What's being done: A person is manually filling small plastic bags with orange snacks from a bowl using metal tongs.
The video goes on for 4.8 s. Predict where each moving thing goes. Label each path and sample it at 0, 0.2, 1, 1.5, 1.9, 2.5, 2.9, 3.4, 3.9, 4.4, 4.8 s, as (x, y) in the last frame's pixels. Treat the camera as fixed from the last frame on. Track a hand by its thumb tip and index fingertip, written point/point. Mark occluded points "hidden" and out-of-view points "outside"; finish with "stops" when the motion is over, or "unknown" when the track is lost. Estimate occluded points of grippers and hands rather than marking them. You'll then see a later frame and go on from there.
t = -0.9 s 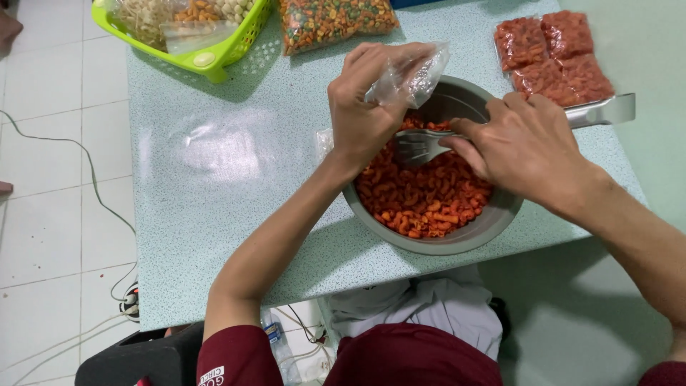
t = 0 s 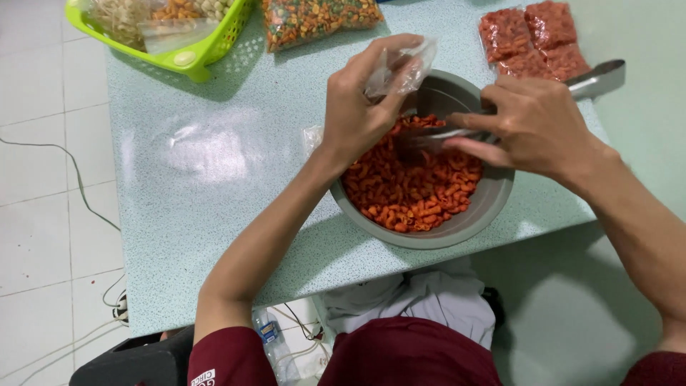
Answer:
metal tongs: (512, 110) (545, 87) (535, 85) (514, 95) (523, 94) (598, 82) (585, 31) (567, 29) (533, 56) (600, 84) (550, 118)
small clear plastic bag: (400, 73) (393, 72) (387, 65) (388, 62) (392, 80) (398, 80) (410, 98) (413, 100) (407, 108) (412, 93) (389, 72)
left hand: (415, 73)/(415, 41) (416, 72)/(411, 57) (400, 64)/(402, 31) (403, 67)/(404, 57) (400, 58)/(398, 25) (415, 72)/(392, 24) (437, 102)/(423, 46) (438, 106)/(424, 40) (437, 111)/(426, 43) (424, 88)/(421, 60) (386, 57)/(396, 49)
right hand: (451, 147)/(456, 119) (472, 117)/(485, 80) (454, 125)/(469, 85) (444, 126)/(462, 95) (454, 132)/(468, 96) (538, 101)/(544, 60) (535, 42)/(537, 19) (511, 49)/(510, 14) (476, 89)/(490, 40) (565, 101)/(563, 73) (483, 153)/(507, 109)

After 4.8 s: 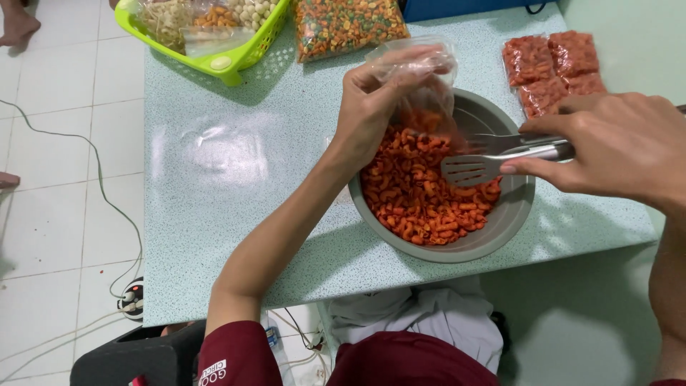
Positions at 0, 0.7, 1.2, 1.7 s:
metal tongs: (573, 144) (547, 167) (540, 144) (524, 124)
small clear plastic bag: (421, 89) (434, 105) (420, 92) (424, 102)
left hand: (420, 75)/(430, 68) (446, 98)/(424, 65) (432, 83)/(429, 59) (444, 92)/(432, 53)
right hand: (504, 173)/(530, 133) (463, 196)/(487, 155) (450, 183)/(486, 155) (455, 124)/(492, 142)

